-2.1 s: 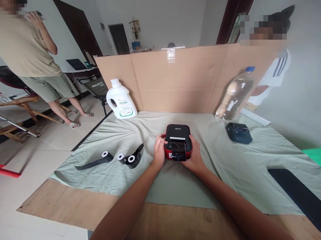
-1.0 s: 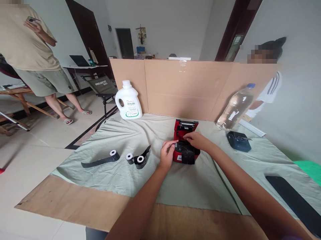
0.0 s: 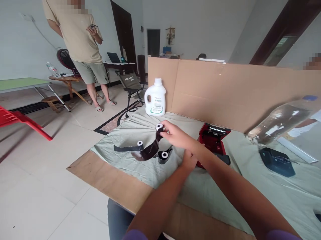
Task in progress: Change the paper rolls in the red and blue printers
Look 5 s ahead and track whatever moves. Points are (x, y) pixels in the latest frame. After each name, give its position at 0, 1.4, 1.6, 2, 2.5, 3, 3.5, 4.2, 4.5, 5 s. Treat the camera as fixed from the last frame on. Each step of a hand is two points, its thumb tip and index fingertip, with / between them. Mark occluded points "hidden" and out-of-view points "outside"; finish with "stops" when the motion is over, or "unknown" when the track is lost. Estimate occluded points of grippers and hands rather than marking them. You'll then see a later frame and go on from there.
red and black printer: (213, 145) hidden (218, 154) (220, 149) (220, 149) (217, 148) (215, 149) (213, 151) stops
black paper roll with white core: (160, 130) (157, 141) stops
black paper roll with white end: hidden (203, 129) (214, 135) (202, 141) (211, 141) (211, 147) (216, 148) hidden hidden hidden
right hand: (161, 133)/(159, 129) (208, 130)/(210, 131) (218, 137)/(219, 138) (204, 145)/(206, 144) (210, 144)/(207, 144) (214, 148)/(209, 145) (222, 135)/(225, 128) (224, 150)/(223, 138) (225, 150)/(217, 138) (226, 150)/(219, 139)

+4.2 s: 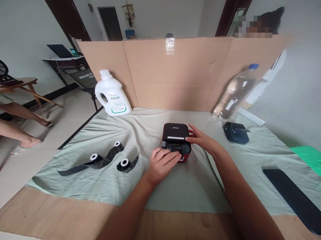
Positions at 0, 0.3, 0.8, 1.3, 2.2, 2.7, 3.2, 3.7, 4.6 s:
red and black printer: (177, 141) (176, 142) (176, 142) (177, 141) (127, 115) (119, 120) stops
small dark blue printer: (236, 133) (236, 133) (236, 133) (236, 133) (236, 133) (236, 133) (236, 132) (227, 130) (176, 141)
left hand: (175, 158)/(183, 157) (174, 153)/(169, 137) (173, 153)/(167, 138) (172, 153)/(167, 139) (120, 117)/(122, 109) (107, 119)/(108, 114) (195, 193)/(201, 177) (202, 202)/(207, 182) (197, 198)/(196, 193)
right hand: (186, 138)/(187, 124) (185, 139)/(180, 127) (187, 139)/(182, 126) (186, 139)/(180, 127) (133, 125)/(133, 110) (122, 127)/(125, 115) (228, 144)/(240, 140) (219, 136)/(237, 134) (174, 145)/(187, 137)

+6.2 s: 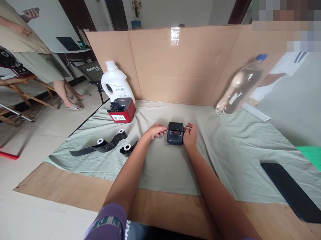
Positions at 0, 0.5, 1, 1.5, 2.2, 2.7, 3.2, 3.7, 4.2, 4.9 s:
black paper roll with white core: (122, 134) (122, 134) (122, 134) (122, 134) (122, 134) (122, 134) (122, 134) (118, 113) (177, 120) (176, 125)
thin black paper roll: hidden hidden hidden (177, 127) (136, 123) (117, 144) stops
right hand: (187, 129)/(188, 124) (188, 129)/(187, 124) (187, 129)/(187, 124) (186, 128)/(187, 124) (185, 128)/(186, 124) (185, 128)/(185, 124) (185, 128)/(186, 124) (185, 128)/(185, 124) (185, 128)/(185, 124) (182, 127)/(179, 122)

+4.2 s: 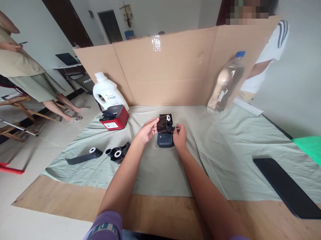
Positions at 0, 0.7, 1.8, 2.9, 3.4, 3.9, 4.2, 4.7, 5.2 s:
red and black printer: (115, 118) (115, 118) (115, 118) (115, 118) (115, 118) (115, 118) (115, 118) (114, 117) (127, 116)
small dark blue printer: (166, 135) (166, 135) (166, 132) (165, 137) (213, 127) (231, 126) stops
black paper roll with white core: (165, 122) (166, 127) (166, 133) hidden hidden hidden hidden hidden hidden
left hand: (161, 118)/(161, 118) (164, 128)/(162, 124) (160, 135)/(160, 130) (159, 138)/(161, 133) (206, 126)/(209, 123) (226, 125)/(224, 122) (206, 129)/(207, 120) (102, 116)/(101, 118) (120, 116)/(125, 115)
right hand: (176, 129)/(176, 125) (171, 128)/(169, 124) (170, 125)/(172, 118) (168, 128)/(168, 124) (223, 113)/(215, 115) (243, 110)/(232, 113) (236, 114)/(239, 107) (123, 125)/(128, 114) (127, 124)/(140, 110)

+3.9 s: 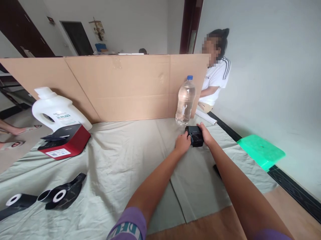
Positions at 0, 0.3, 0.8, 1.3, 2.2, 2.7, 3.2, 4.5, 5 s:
red and black printer: (65, 142) (65, 142) (64, 141) (83, 138) (134, 149) (134, 150) (135, 149) (131, 147) (131, 148)
black paper roll with white end: hidden hidden hidden hidden hidden hidden hidden (137, 146) (131, 143)
left hand: (189, 135)/(189, 133) (170, 143)/(172, 134) (41, 142)/(39, 146) (67, 141)/(77, 138) (117, 156)/(122, 146) (120, 158)/(119, 146) (120, 155)/(123, 151) (122, 157)/(123, 150) (123, 157)/(123, 149)
right hand: (200, 122)/(194, 124) (194, 126)/(196, 120) (76, 150)/(86, 134) (80, 149)/(100, 129) (138, 160)/(145, 142) (138, 160)/(146, 142) (138, 162)/(146, 143) (138, 138)/(135, 139) (131, 145)/(128, 143)

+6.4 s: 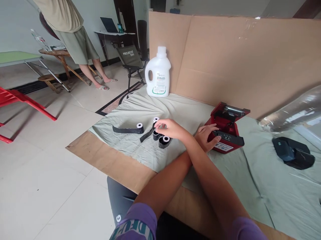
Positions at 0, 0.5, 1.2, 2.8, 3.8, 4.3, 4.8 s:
red and black printer: (226, 130) (226, 130) (233, 134) (228, 135) (223, 134) stops
thin black paper roll: (156, 134) (179, 111) (220, 127) hidden hidden hidden hidden
left hand: (220, 137)/(221, 130) (218, 137)/(219, 131) (225, 139)/(229, 132) (232, 131)/(229, 133) (217, 125)/(213, 122) (215, 127)/(213, 121) (215, 128)/(213, 122)
right hand: (157, 130)/(155, 128) (180, 113)/(181, 108) (227, 128)/(218, 124) (241, 134)/(235, 123) (242, 131)/(231, 124) (237, 134)/(230, 124) (238, 134)/(232, 123)

